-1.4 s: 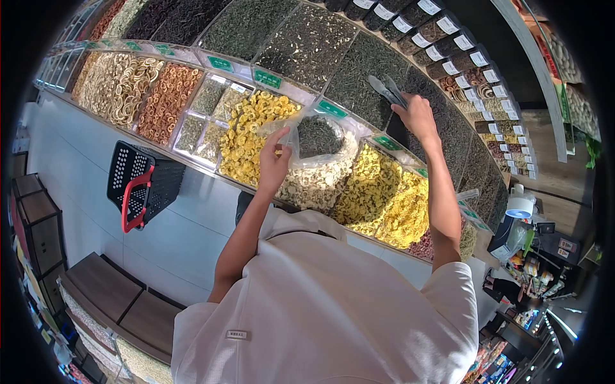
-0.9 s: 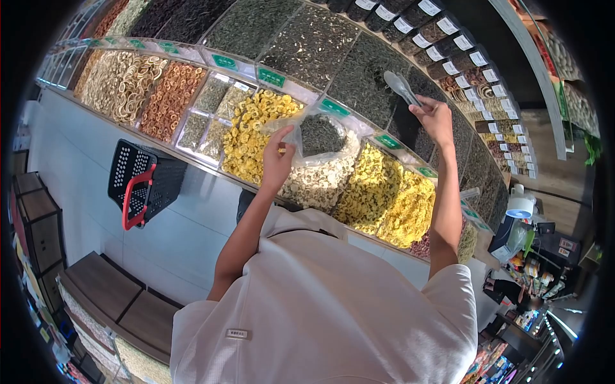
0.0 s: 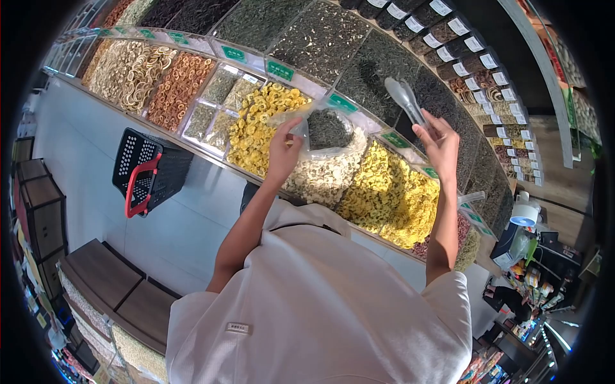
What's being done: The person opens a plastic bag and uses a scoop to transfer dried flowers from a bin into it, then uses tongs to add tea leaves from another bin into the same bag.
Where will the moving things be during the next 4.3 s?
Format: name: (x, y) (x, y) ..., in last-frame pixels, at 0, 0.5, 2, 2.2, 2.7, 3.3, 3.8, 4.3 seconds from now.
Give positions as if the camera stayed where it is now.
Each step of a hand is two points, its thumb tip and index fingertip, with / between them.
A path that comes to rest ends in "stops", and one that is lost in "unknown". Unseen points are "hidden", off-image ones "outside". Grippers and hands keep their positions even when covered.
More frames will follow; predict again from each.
translucent tongs: (407, 103) (344, 140) (407, 60) (434, 76) (425, 85) (409, 62) (402, 66) (415, 75)
right hand: (415, 128)/(422, 111) (355, 161)/(361, 139) (429, 64)/(418, 53) (449, 88)/(450, 72) (439, 95)/(440, 87) (430, 65)/(425, 57) (424, 69)/(416, 62) (437, 87)/(429, 71)

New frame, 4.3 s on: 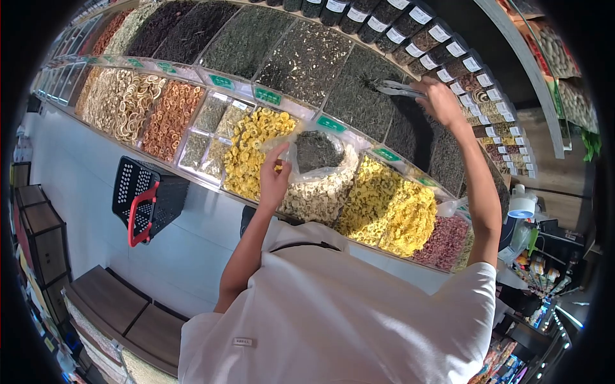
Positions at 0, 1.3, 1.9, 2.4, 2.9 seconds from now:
translucent tongs: (400, 89) (380, 114) (378, 92) (378, 95) (389, 98)
left hand: (289, 163)/(288, 144) (295, 163)/(279, 139) (288, 163)/(276, 141) (297, 164)/(284, 142) (295, 169)/(275, 144)
right hand: (423, 99)/(414, 84) (400, 132)/(398, 109) (391, 105)/(398, 99) (388, 111)/(391, 100) (397, 116)/(402, 103)

